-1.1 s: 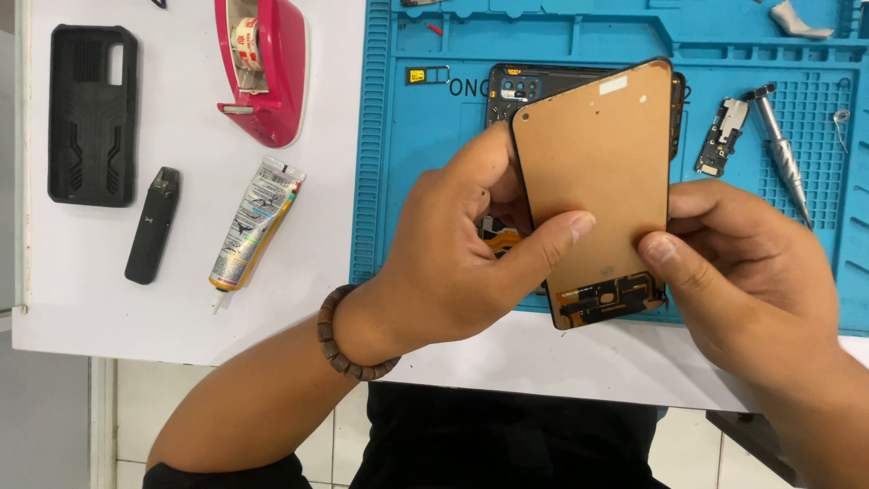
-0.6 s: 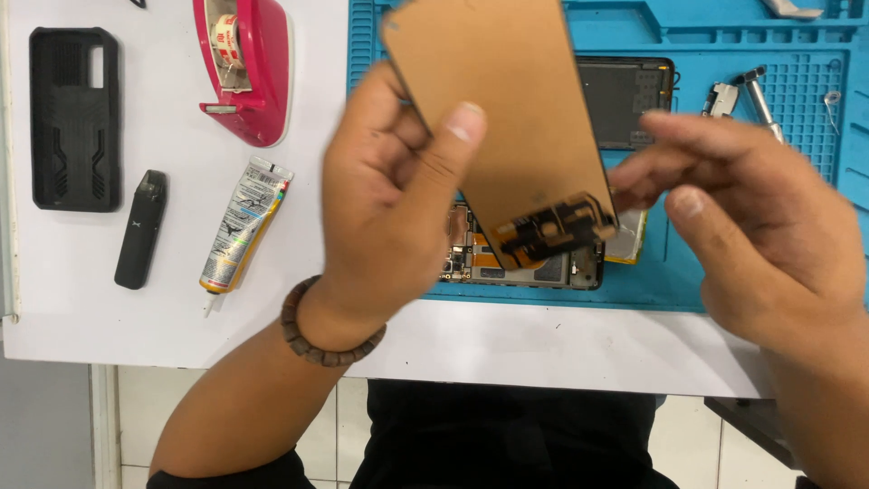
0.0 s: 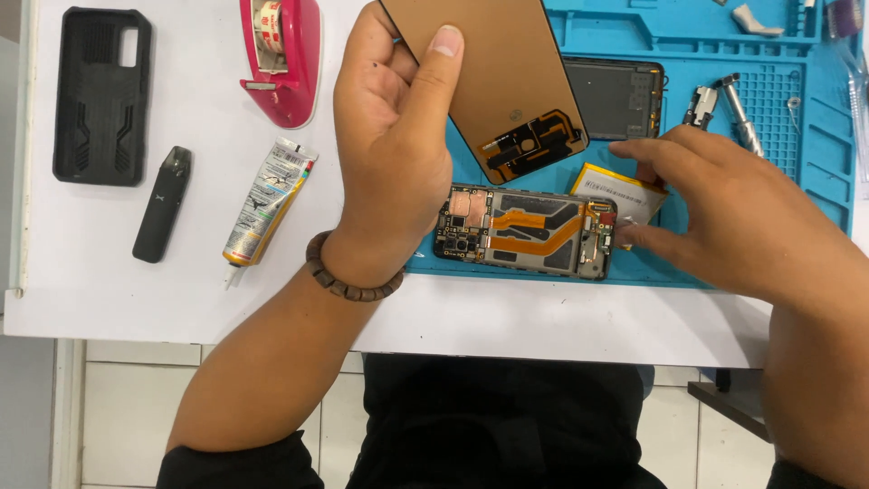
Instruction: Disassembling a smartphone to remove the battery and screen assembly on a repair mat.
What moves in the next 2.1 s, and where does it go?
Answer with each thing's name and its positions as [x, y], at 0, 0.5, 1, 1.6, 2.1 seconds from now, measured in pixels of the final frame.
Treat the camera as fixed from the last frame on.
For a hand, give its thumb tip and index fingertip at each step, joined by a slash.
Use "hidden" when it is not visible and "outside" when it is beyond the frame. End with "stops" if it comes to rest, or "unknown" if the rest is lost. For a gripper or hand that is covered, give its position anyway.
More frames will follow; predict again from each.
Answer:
copper-backed phone screen assembly: [492, 61] [511, 73] [459, 121] [562, 246] [459, 108]
silver phone battery with yellow edges: [618, 198] [754, 178] [761, 120] [718, 123] [491, 244]
left hand: [447, 41]/[448, 3] [459, 48]/[463, 14] [462, 36]/[524, 21] [594, 145]/[619, 138] [399, 50]/[373, 77]
right hand: [631, 235]/[624, 156] [755, 174]/[766, 155] [679, 149]/[665, 117] [696, 203]/[651, 159] [501, 276]/[521, 205]

